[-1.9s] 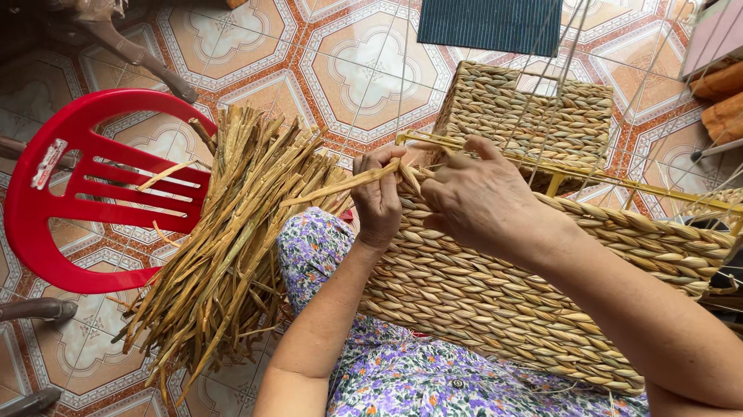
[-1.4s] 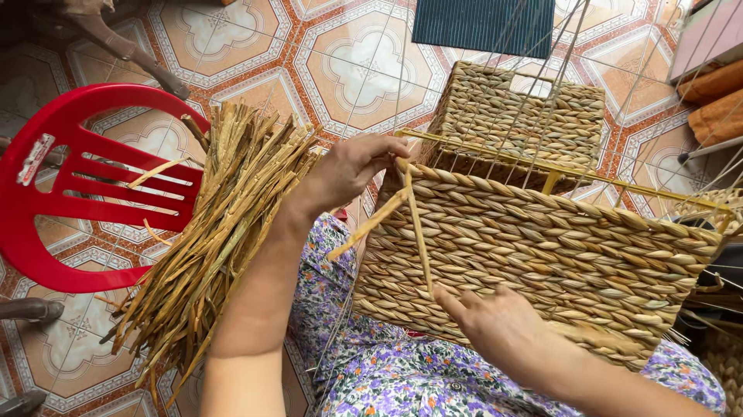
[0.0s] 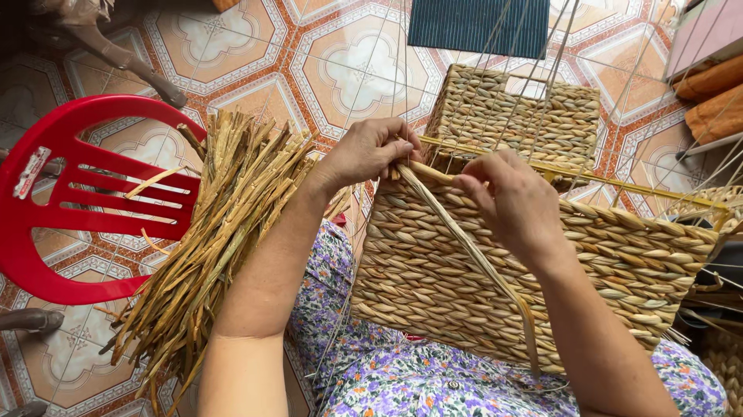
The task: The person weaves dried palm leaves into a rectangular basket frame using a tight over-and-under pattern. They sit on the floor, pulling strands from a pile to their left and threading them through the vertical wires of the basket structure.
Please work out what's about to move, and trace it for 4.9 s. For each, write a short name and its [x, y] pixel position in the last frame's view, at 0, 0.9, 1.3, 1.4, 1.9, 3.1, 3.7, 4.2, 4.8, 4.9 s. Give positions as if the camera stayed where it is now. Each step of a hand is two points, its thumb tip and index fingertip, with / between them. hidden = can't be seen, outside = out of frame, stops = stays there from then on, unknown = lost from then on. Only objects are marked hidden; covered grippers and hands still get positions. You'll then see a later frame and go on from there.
long dried leaf strand: [474, 253] [436, 181] [445, 175] [443, 180] [448, 162] [551, 168] [572, 178] [468, 185] [469, 187] [458, 184]
short dried leaf strand: [434, 175] [438, 173] hidden hidden hidden [463, 226] [458, 213] [462, 211] [493, 119] [455, 140]
left hand: [412, 146]/[417, 151] [390, 163]/[410, 158] [403, 175]/[408, 171] [405, 169]/[407, 169] [417, 162]/[412, 171] [423, 160]/[425, 159] [425, 162]/[428, 160] [418, 136]/[414, 134] [442, 161]/[440, 160] [436, 157]/[436, 155]
right hand: [457, 188]/[469, 185] [455, 198]/[460, 181] [466, 185]/[466, 177] [461, 199]/[461, 190] [468, 161]/[469, 158] [455, 148]/[449, 139] [481, 166]/[478, 147] [480, 201]/[487, 187] [482, 157]/[469, 136] [471, 153]/[463, 135]

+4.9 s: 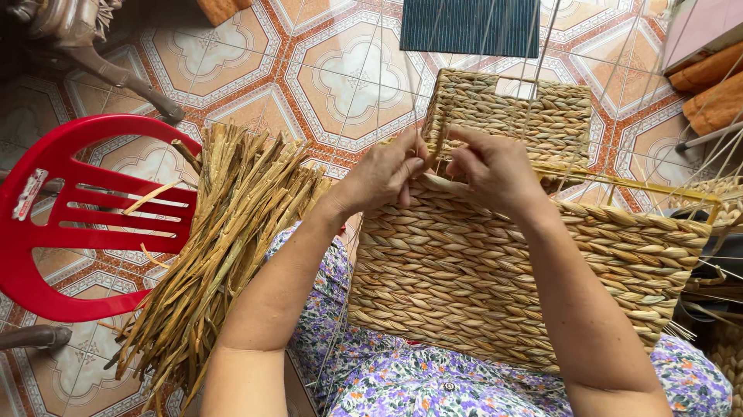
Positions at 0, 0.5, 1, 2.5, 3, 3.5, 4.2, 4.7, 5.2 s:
partly woven basket on yellow wire frame: [517, 272] [519, 270] [517, 266] [521, 276] [517, 271] [522, 272] [519, 264] [502, 262] [502, 252]
long dried leaf strand: [447, 185] [498, 246] [503, 247] [585, 280] [474, 201] [491, 158] [549, 267] [531, 240] [531, 240]
short dried leaf strand: [441, 141] [467, 169] [465, 181] [485, 212] [485, 190] [483, 194] [502, 190] [523, 197] [523, 196]
left hand: [423, 159]/[423, 158] [438, 164]/[442, 160] [423, 145]/[428, 138] [461, 159]/[464, 169] [454, 167]/[455, 158] [465, 171]/[462, 171] [477, 159]/[486, 158] [264, 162]/[262, 162] [242, 180]/[243, 181]
right hand: [458, 154]/[450, 137] [476, 174]/[483, 159] [483, 207]/[494, 196] [508, 205]/[516, 197] [490, 218]/[496, 208] [496, 163]/[488, 148] [510, 196]/[526, 197] [573, 221]/[570, 215] [585, 225]/[582, 220]

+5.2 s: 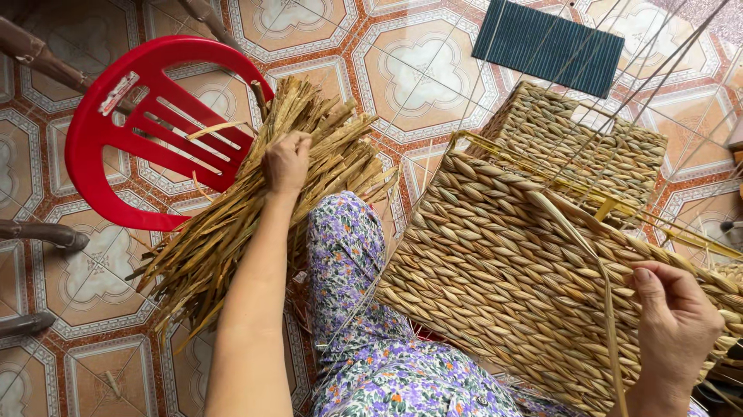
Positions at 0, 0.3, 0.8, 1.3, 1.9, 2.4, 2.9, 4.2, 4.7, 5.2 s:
partly woven basket on yellow wire frame: [546, 276] [545, 277] [564, 293] [558, 291] [569, 294] [568, 297] [569, 297] [564, 294] [563, 296] [564, 288]
long dried leaf strand: [599, 264] [599, 264] [597, 288] [584, 289] [569, 307] [600, 302] [529, 276] [571, 221] [686, 294] [577, 258]
long pale dried leaf strand: [296, 122] [376, 92] [649, 277] [630, 239] [661, 285] [583, 222] [598, 278] [692, 318] outside [738, 271]
left hand: [305, 137]/[305, 139] [348, 125]/[350, 115] [538, 205]/[541, 190] [539, 188]/[539, 183] [530, 199]/[531, 193] [552, 196]/[553, 186] [550, 188]/[553, 185] [567, 202]/[570, 196] [563, 196]/[566, 188] [572, 204]/[569, 203]
right hand: [643, 273]/[641, 267] [665, 270]/[673, 253] [684, 322]/[686, 305] [660, 274]/[666, 252] [541, 195]/[548, 196] [576, 242]/[576, 239] [581, 188]/[581, 174] [586, 240]/[595, 225] [593, 205]/[599, 178] [641, 221]/[639, 212]

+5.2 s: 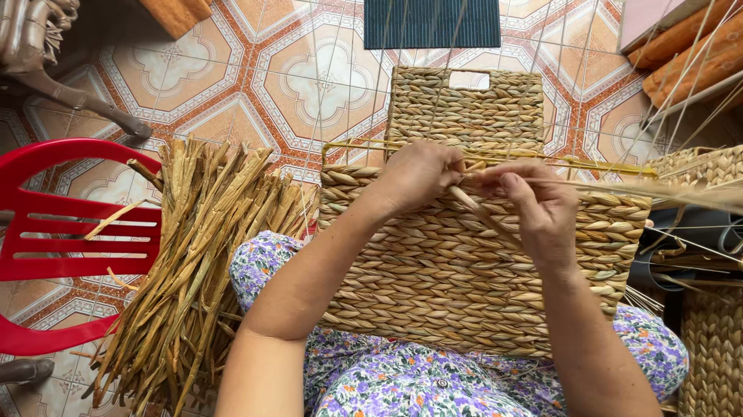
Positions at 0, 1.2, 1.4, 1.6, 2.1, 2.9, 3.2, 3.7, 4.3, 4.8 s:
long dried leaf strand: [488, 220] [515, 134] [461, 124] [453, 147] [443, 150] [495, 182] [498, 183] [593, 220] [546, 192] [544, 212]
long pale dried leaf strand: [604, 188] [502, 223] [604, 289] [511, 226] [479, 204] [495, 239] [501, 251] [514, 263] [558, 198] [636, 158]
left hand: [460, 174]/[459, 174] [469, 190]/[465, 181] [465, 194]/[454, 181] [468, 179]/[463, 173] [471, 174]/[472, 169] [447, 187]/[449, 177] [446, 199]/[467, 177] [444, 191]/[460, 174] [488, 191]/[490, 183] [481, 177]/[483, 173]
right hand: [506, 175]/[502, 167] [487, 172]/[493, 167] [467, 182]/[469, 172] [500, 178]/[494, 169] [501, 167]/[511, 164] [521, 169]/[523, 173] [524, 190]/[528, 175] [580, 207]/[566, 198] [584, 210]/[580, 193] [534, 148]/[527, 147]

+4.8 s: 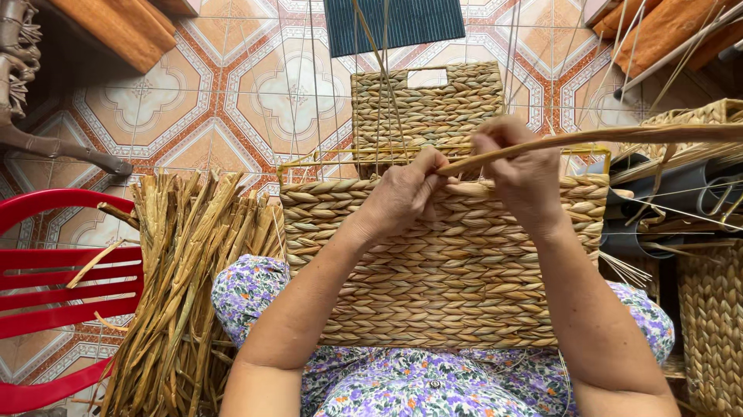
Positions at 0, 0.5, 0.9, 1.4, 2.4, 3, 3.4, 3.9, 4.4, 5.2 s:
partly woven basket on yellow wire frame: [443, 257] [440, 266] [435, 273] [429, 266] [436, 272] [435, 266] [432, 264] [432, 266] [428, 259] [433, 262]
long dried leaf strand: [503, 202] [504, 220] [484, 217] [489, 192] [500, 139] [499, 189] [495, 183] [491, 184] [489, 180] [506, 183]
long pale dried leaf strand: [580, 138] [649, 213] [644, 225] [671, 205] [626, 306] [657, 279] [660, 273] [645, 270] [637, 265] [657, 272]
left hand: [439, 176]/[441, 172] [453, 183]/[460, 173] [439, 172]/[448, 171] [454, 174]/[449, 171] [458, 174]/[454, 172] [469, 162]/[475, 169] [383, 154]/[393, 128] [125, 302]/[21, 335] [181, 335]/[105, 385] [453, 177]/[464, 148]
right hand: [483, 142]/[477, 141] [485, 186]/[489, 164] [499, 188]/[509, 181] [484, 182]/[484, 171] [498, 165]/[487, 164] [513, 188]/[526, 187] [511, 185]/[524, 181] [509, 187]/[521, 184] [509, 182]/[520, 181] [527, 203]/[534, 189]

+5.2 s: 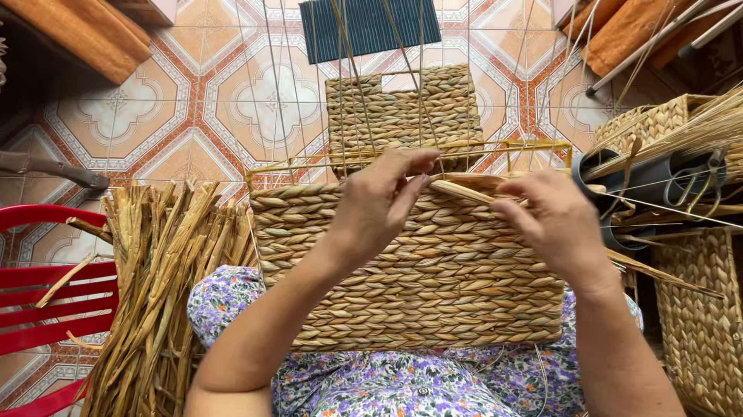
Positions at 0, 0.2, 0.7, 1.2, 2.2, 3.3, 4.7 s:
partly woven basket on yellow wire frame: [412, 261] [417, 259] [419, 259] [417, 266] [417, 255] [414, 256] [426, 252]
long dried leaf strand: [482, 181] [499, 179] [495, 194] [491, 208] [480, 196] [505, 173] [526, 170]
long pale dried leaf strand: [627, 262] [625, 279] [564, 96] [529, 69] [585, 175] [651, 228] [523, 185]
left hand: [427, 175]/[436, 147] [442, 171]/[441, 153] [463, 170]/[455, 167] [454, 169]/[452, 169] [458, 170]/[464, 148] [490, 152]/[496, 150] [176, 219]/[168, 220]
right hand: [503, 200]/[509, 186] [492, 213]/[497, 200] [501, 175]/[501, 163] [507, 146]/[502, 147] [502, 210]/[506, 199] [520, 172]/[530, 168] [553, 161]/[554, 162]

